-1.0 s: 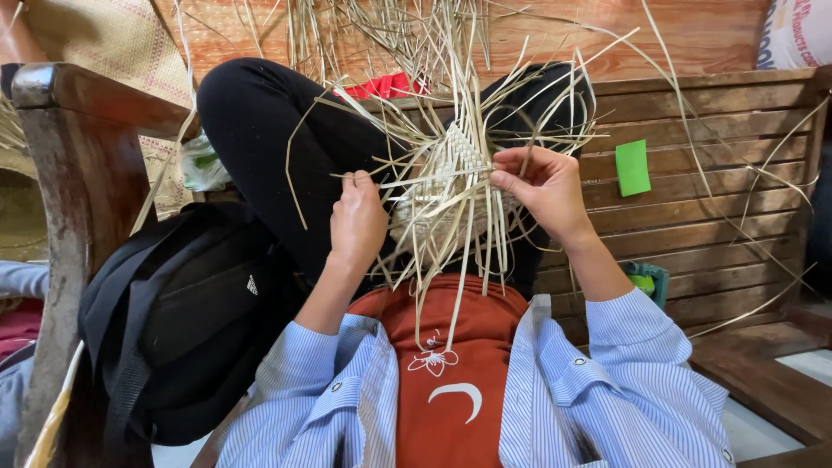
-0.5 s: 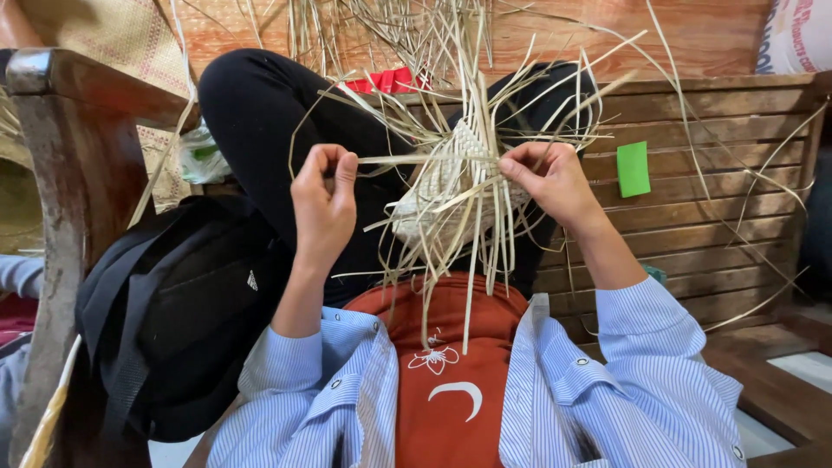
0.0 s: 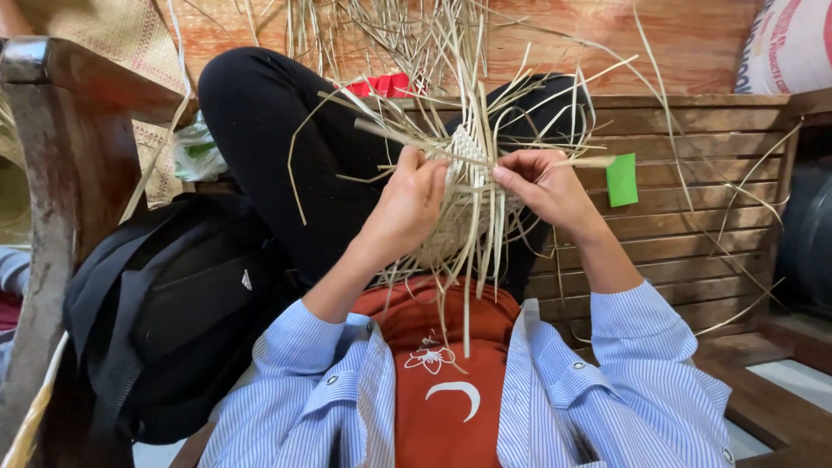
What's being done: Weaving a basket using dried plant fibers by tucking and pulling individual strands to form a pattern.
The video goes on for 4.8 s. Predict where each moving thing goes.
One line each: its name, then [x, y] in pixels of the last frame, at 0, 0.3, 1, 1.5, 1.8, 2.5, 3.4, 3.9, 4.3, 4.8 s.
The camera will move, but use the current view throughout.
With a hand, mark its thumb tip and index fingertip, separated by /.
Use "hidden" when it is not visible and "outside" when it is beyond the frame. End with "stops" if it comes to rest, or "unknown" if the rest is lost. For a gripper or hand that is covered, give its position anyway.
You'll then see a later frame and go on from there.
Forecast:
partly woven straw basket: [462, 192] [461, 192] [464, 193] [466, 193] [468, 194] [474, 192] [486, 192] [480, 193] [474, 190] [473, 189]
left hand: [446, 173]/[450, 166] [466, 188]/[462, 188] [462, 188]/[467, 188] [479, 184]/[483, 182] [481, 186]/[478, 182] [495, 187]/[482, 186] [510, 195]/[511, 195] [500, 197]/[509, 196] [485, 193]/[496, 190] [480, 193]/[484, 192]
right hand: [489, 173]/[485, 173] [489, 179]/[482, 182] [491, 180]/[491, 186] [488, 181]/[488, 185] [509, 168]/[524, 127] [470, 168]/[473, 174] [545, 204]/[546, 214] [532, 205]/[535, 215] [523, 192]/[524, 204] [515, 185]/[516, 193]

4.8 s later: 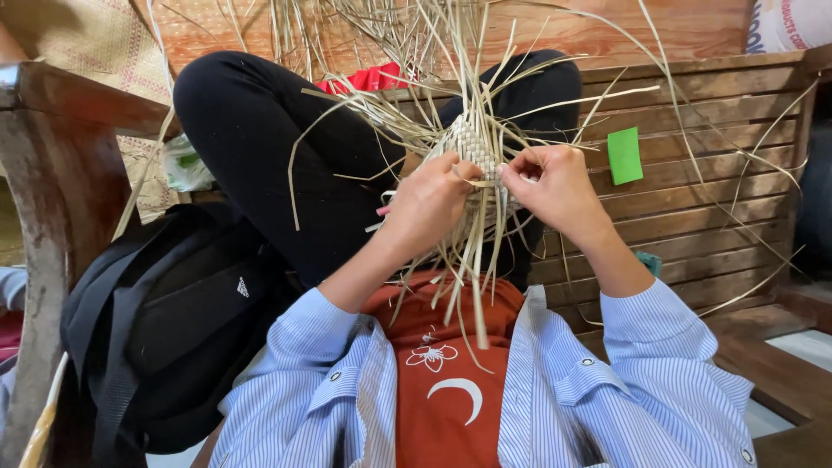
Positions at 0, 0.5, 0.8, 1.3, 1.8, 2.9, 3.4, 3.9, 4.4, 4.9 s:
partly woven straw basket: [463, 179] [446, 196] [439, 197] [438, 202] [442, 201] [439, 203] [437, 204] [440, 201] [450, 193] [450, 192]
left hand: [470, 183]/[474, 181] [485, 169]/[481, 165] [488, 171]/[477, 175] [485, 172]/[466, 182] [483, 176]/[467, 178] [480, 176]/[466, 176] [481, 177]/[469, 177] [482, 177]/[470, 175] [466, 166]/[454, 158] [471, 173]/[458, 174]
right hand: [505, 172]/[507, 180] [499, 175]/[504, 179] [492, 178]/[501, 187] [490, 183]/[496, 186] [494, 179]/[496, 175] [498, 178]/[505, 171] [495, 179]/[511, 168] [491, 180]/[505, 169] [481, 183]/[516, 115] [469, 174]/[477, 152]

